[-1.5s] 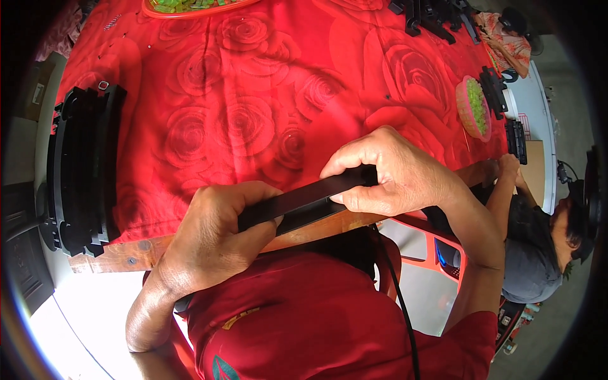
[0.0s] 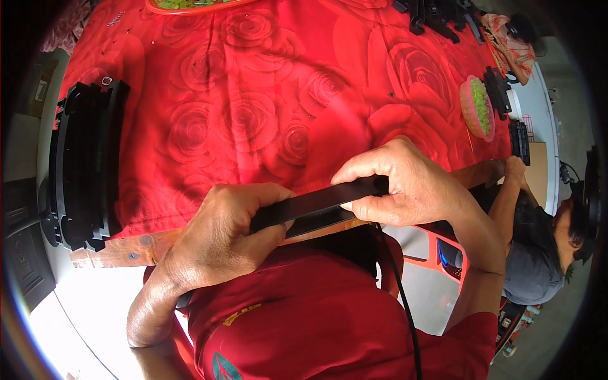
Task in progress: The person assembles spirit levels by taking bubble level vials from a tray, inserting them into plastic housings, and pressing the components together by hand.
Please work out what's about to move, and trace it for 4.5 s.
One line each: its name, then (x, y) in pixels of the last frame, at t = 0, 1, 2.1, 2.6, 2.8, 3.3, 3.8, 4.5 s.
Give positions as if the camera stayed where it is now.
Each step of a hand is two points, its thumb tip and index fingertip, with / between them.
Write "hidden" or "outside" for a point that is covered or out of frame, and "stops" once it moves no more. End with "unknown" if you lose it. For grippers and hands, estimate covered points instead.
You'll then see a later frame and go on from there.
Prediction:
black plastic level housing: (316, 201) (305, 198) (265, 173) (248, 165) (246, 169) (254, 169) (265, 178) (260, 146)
left hand: (279, 226)/(293, 209) (272, 222)/(284, 207) (262, 181)/(264, 167) (252, 174)/(253, 159) (253, 177)/(254, 161) (256, 178)/(260, 159) (269, 179)/(266, 197) (246, 131)/(270, 164)
right hand: (352, 207)/(344, 200) (345, 205)/(332, 193) (301, 177)/(289, 161) (288, 168)/(280, 155) (289, 172)/(282, 158) (293, 170)/(283, 155) (311, 172)/(294, 152) (277, 172)/(274, 110)

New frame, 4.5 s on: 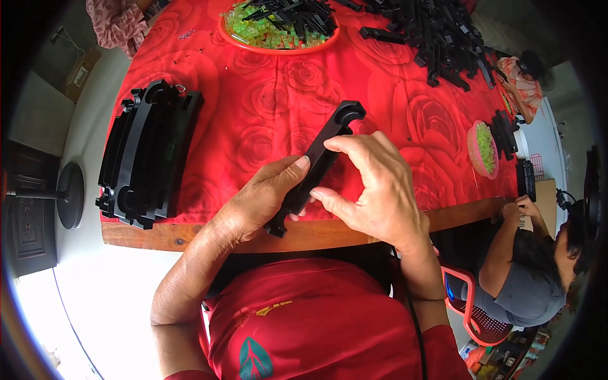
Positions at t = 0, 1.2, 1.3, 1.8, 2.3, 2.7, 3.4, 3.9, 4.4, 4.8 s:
black plastic level housing: (314, 166) (315, 166) (316, 165) (316, 162) (318, 165) (309, 157) (323, 175) (327, 177) (325, 185) (325, 184)
left hand: (306, 154)/(317, 182) (320, 169)/(312, 174) (322, 168)/(314, 174) (324, 170)/(312, 175) (327, 167)/(319, 171) (313, 158)/(310, 167) (313, 192)/(308, 193) (312, 193)/(309, 189) (315, 197)/(311, 195) (310, 201)/(313, 193)
right hand: (323, 187)/(331, 142) (307, 186)/(322, 138) (307, 185)/(323, 139) (308, 186)/(326, 133) (311, 182)/(327, 138) (321, 183)/(331, 141) (343, 161)/(351, 132) (344, 167)/(357, 132) (339, 176)/(352, 139) (339, 180)/(355, 143)

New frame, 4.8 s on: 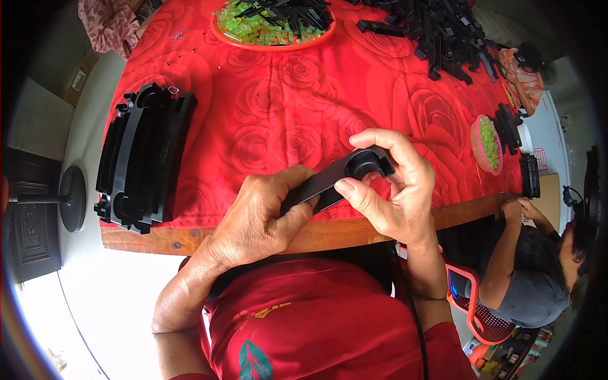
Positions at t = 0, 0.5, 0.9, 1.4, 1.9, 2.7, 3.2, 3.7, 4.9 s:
black plastic level housing: (322, 186) (328, 184) (317, 184) (317, 177) (316, 174) (321, 173) (324, 169) (319, 168) (316, 191)
left hand: (307, 203)/(310, 195) (314, 196)/(312, 200) (303, 165)/(320, 194) (317, 174)/(322, 180) (329, 178)/(314, 175) (331, 178)/(323, 172) (332, 179)/(323, 164) (324, 178)/(317, 163) (287, 207)/(294, 195)
right hand: (336, 182)/(352, 142) (350, 164)/(358, 128) (356, 165)/(381, 116) (316, 204)/(325, 135) (305, 194)/(328, 125) (313, 192)/(331, 135) (312, 191)/(331, 144) (312, 188)/(330, 143) (344, 193)/(349, 186)

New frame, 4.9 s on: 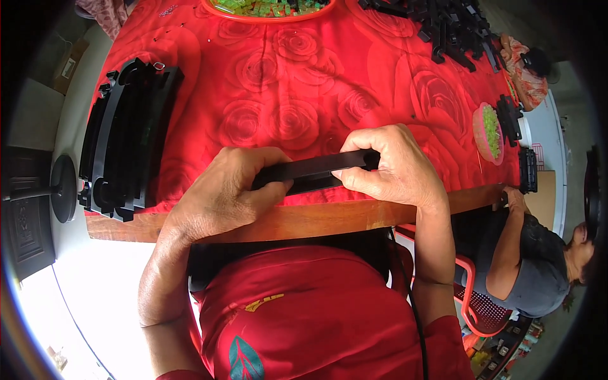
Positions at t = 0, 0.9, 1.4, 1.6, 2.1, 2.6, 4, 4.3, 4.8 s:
black plastic level housing: (312, 172) (320, 177) (317, 178) (325, 185) (309, 182) (306, 161) (294, 99) (287, 81) (295, 102)
left hand: (280, 188)/(287, 175) (290, 191)/(297, 181) (287, 195)/(293, 182) (300, 199)/(302, 188) (271, 209)/(275, 188) (273, 170)/(282, 171) (274, 96)/(271, 111) (264, 79)/(265, 95) (275, 105)/(277, 113)
right hand: (342, 174)/(347, 167) (353, 179)/(355, 176) (351, 184)/(350, 177) (356, 189)/(355, 179) (348, 182)/(338, 164) (332, 153)/(329, 154) (314, 87)/(318, 103) (309, 73)/(313, 87) (321, 99)/(326, 109)

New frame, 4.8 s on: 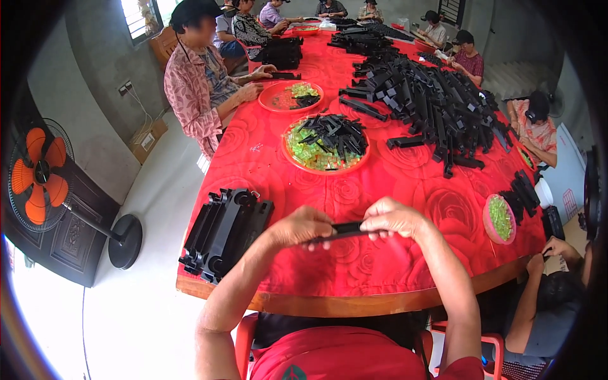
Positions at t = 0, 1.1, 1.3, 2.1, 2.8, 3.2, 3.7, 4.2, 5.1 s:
black plastic level housing: (344, 230) (345, 260) (304, 246) (199, 221) (202, 224) (196, 220) stops
black plastic level housing: (407, 142) (407, 142) (407, 142) (407, 142) (407, 142) (406, 141) (397, 181) (356, 244) (349, 252)
left hand: (332, 232)/(333, 238) (330, 268)/(331, 261) (281, 267)/(281, 246) (195, 226)/(191, 212) (190, 221)/(183, 210) (177, 226)/(173, 217) (168, 242)/(155, 220) (337, 261)/(338, 243) (347, 267)/(344, 249)
right hand: (360, 228)/(364, 234) (367, 260)/(362, 246) (383, 239)/(375, 216) (372, 231)/(369, 229) (398, 167)/(398, 159) (402, 148)/(396, 135) (420, 171)/(419, 170) (385, 220)/(378, 226) (313, 160)/(312, 153)

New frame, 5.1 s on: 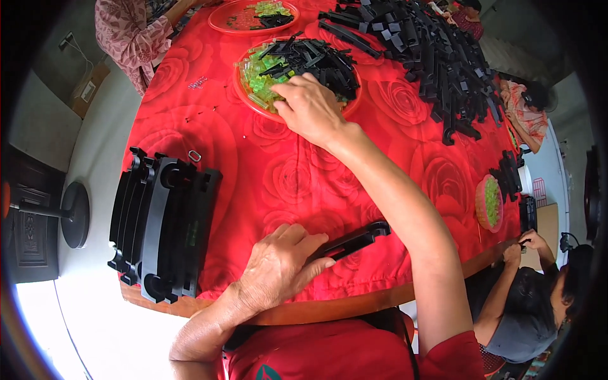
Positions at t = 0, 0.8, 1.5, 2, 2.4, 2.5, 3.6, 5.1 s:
black plastic level housing: (334, 249) (340, 260) (359, 291) (354, 283) (352, 286) (350, 287) (348, 275) (343, 265)
green bubble vial: (280, 95) (348, 185) (350, 263) (355, 256) (351, 264) (346, 267) (347, 271) (347, 273)
left hand: (329, 263)/(324, 237) (314, 259)/(319, 246) (337, 272)/(335, 263) (320, 264)/(321, 253) (320, 266)/(325, 257) (322, 268)/(326, 259) (321, 271)/(327, 258) (322, 277)/(328, 261)
right hand: (278, 102)/(277, 92) (356, 186)/(365, 182) (359, 264)/(361, 258) (367, 259)/(366, 251) (371, 268)/(364, 256) (369, 272)/(361, 257) (363, 275)/(360, 268) (365, 270)/(367, 264)

